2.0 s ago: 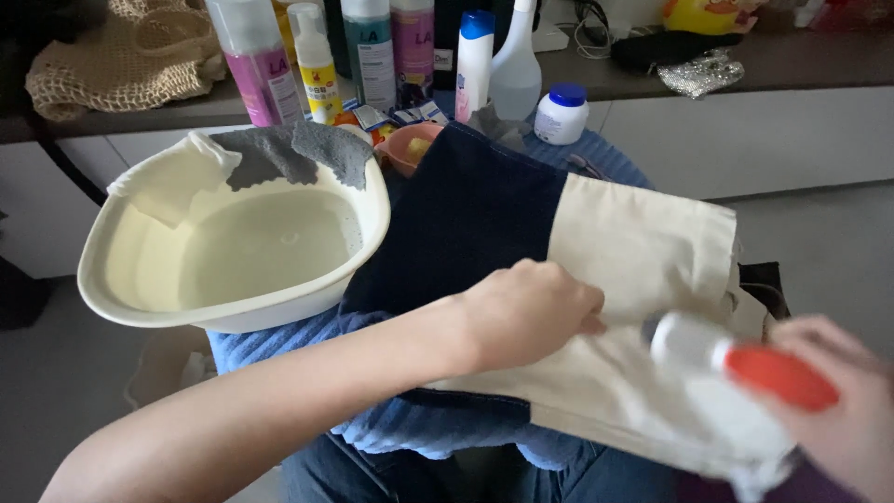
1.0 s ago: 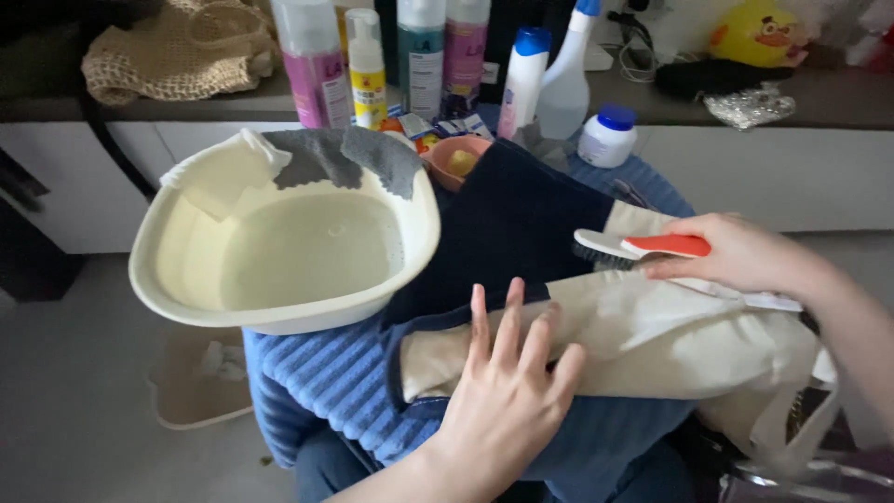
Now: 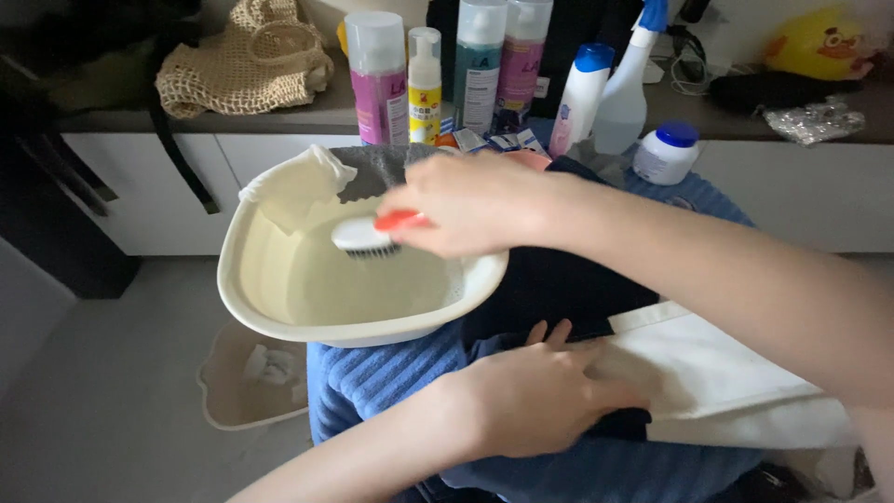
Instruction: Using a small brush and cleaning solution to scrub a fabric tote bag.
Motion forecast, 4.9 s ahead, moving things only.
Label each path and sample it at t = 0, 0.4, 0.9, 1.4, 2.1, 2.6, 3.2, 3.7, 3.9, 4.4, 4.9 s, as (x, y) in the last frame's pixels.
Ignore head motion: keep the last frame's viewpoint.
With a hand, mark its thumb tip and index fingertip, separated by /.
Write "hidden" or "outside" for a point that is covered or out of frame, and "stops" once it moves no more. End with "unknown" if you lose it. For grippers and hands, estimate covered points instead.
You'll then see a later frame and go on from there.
white scrub brush with red handle: (384, 229) (379, 229) (397, 240) (759, 313) (770, 349) (715, 429) (759, 370) (722, 385) (680, 393) (736, 356) (827, 369)
navy and cream fabric tote bag: (643, 335) (655, 320) (673, 323) (678, 311) (657, 311) (663, 313) stops
left hand: (601, 408)/(649, 399) (607, 411)/(618, 359) (619, 435)/(619, 349) (621, 430)/(610, 345) (619, 429)/(605, 350) (618, 446)/(605, 349) (619, 467)/(609, 348) (612, 470)/(604, 348) (613, 475)/(604, 348) (612, 469)/(604, 350) (614, 465)/(609, 351)
right hand: (394, 234)/(384, 231) (406, 250)/(386, 239) (402, 255)/(414, 250) (775, 332)/(731, 318) (796, 367)/(772, 380) (756, 464)/(726, 458) (768, 392)/(730, 388) (727, 401)/(737, 407) (696, 413)/(732, 416) (748, 365)/(779, 373) (831, 384)/(851, 402)

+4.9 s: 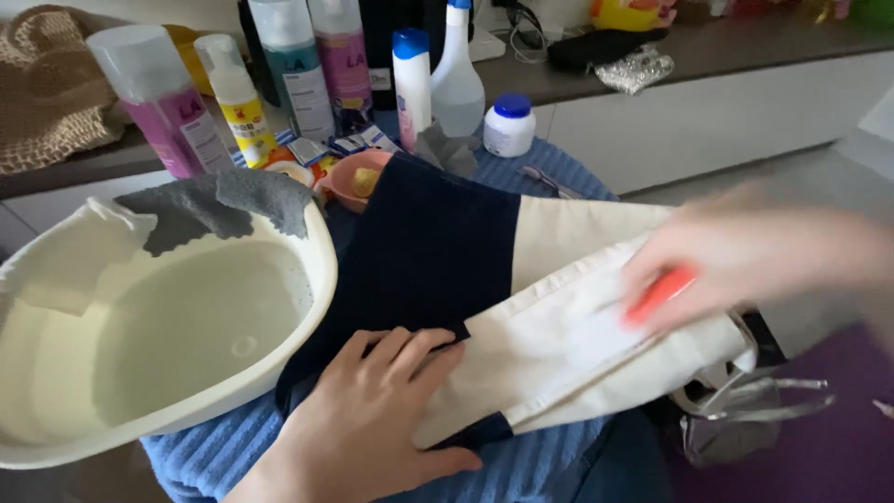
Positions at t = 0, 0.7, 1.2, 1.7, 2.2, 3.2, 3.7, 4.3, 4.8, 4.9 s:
white scrub brush with red handle: (633, 313) (680, 263) (686, 269) (712, 252) (637, 257) (517, 331) (556, 317) (610, 250) (588, 257) (555, 266)
left hand: (480, 463)/(460, 346) (479, 456)/(460, 345) (475, 456)/(459, 348) (479, 453)/(460, 346) (483, 450)/(459, 348) stops
right hand: (637, 327)/(655, 338) (679, 278)/(693, 279) (683, 286)/(688, 289) (706, 268)/(722, 273) (640, 270)/(661, 270) (555, 328)/(546, 347) (571, 343)/(557, 314) (610, 257)/(604, 265) (582, 260)/(579, 264) (560, 278)/(556, 282)

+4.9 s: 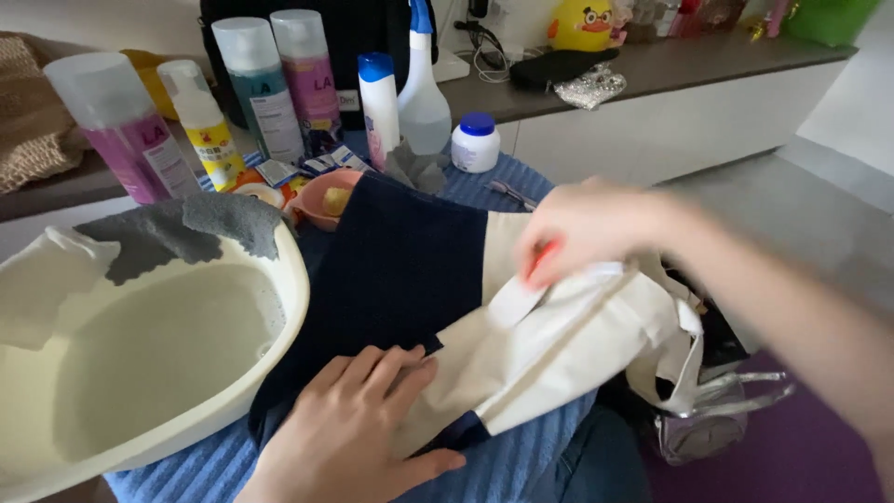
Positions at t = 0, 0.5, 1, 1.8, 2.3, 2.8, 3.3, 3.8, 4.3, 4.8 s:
white scrub brush with red handle: (528, 279) (488, 224) (187, 307) (136, 317) (163, 349) (154, 347) (375, 229) (430, 404) (556, 354) (620, 328)
navy and cream fabric tote bag: (475, 307) (473, 305) (440, 323) (450, 320) (468, 330) (482, 334) (483, 330) (465, 329) stops
left hand: (462, 461)/(434, 367) (462, 462)/(435, 364) (448, 485)/(425, 361) (449, 477)/(414, 373) (462, 481)/(421, 370) (459, 475)/(426, 390) (469, 476)/(422, 381) (372, 383)/(370, 391) (374, 382)/(375, 398) (378, 382)/(377, 408)
right hand: (533, 290)/(530, 295) (498, 240)/(501, 238) (180, 298)/(214, 284) (147, 312)/(183, 295) (147, 336)/(177, 308) (141, 338)/(176, 318) (389, 240)/(368, 220) (461, 435)/(454, 399) (548, 407)/(544, 349) (614, 380)/(608, 331)

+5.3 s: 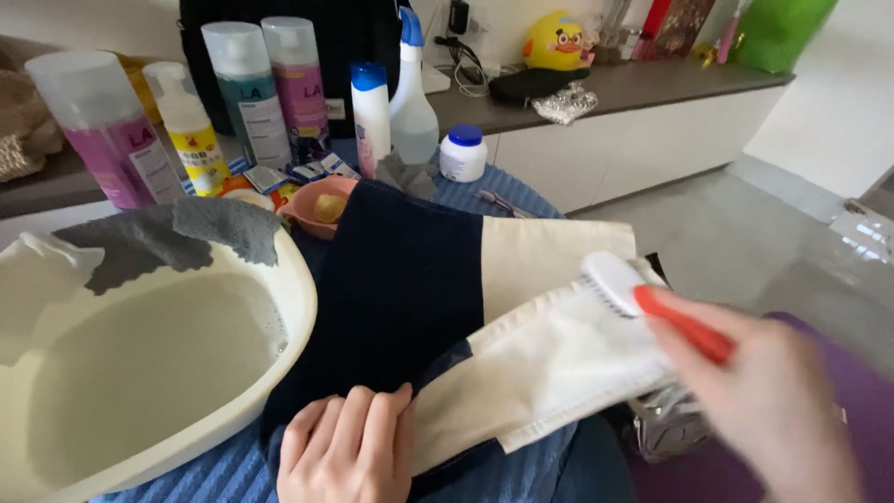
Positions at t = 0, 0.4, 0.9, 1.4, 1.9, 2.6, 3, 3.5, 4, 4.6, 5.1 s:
white scrub brush with red handle: (650, 302) (597, 323) (652, 287) (627, 287) (601, 358) (601, 342) (519, 362) (482, 380) (478, 403) (641, 395) (615, 448)
navy and cream fabric tote bag: (475, 324) (472, 324) (475, 324) (472, 327) (474, 331) (482, 336) (476, 331) (478, 329) (477, 332) (488, 331) (501, 348)
left hand: (402, 384)/(388, 428) (407, 388)/(395, 421) (390, 387)/(401, 431) (392, 388)/(406, 431) (374, 423)/(413, 436) (357, 409)/(356, 401) (310, 420)/(308, 416) (287, 426)/(266, 419) (281, 440)/(252, 452) (348, 486)/(300, 461) (333, 495)/(335, 456)
right hand: (637, 341)/(635, 306) (616, 370)/(593, 321) (657, 327)/(641, 298) (647, 317)/(613, 305) (680, 386)/(616, 339) (608, 382)/(598, 333) (518, 416)/(509, 355) (481, 434)/(472, 365) (483, 449)/(470, 381) (624, 433)/(636, 381) (587, 462)/(630, 420)

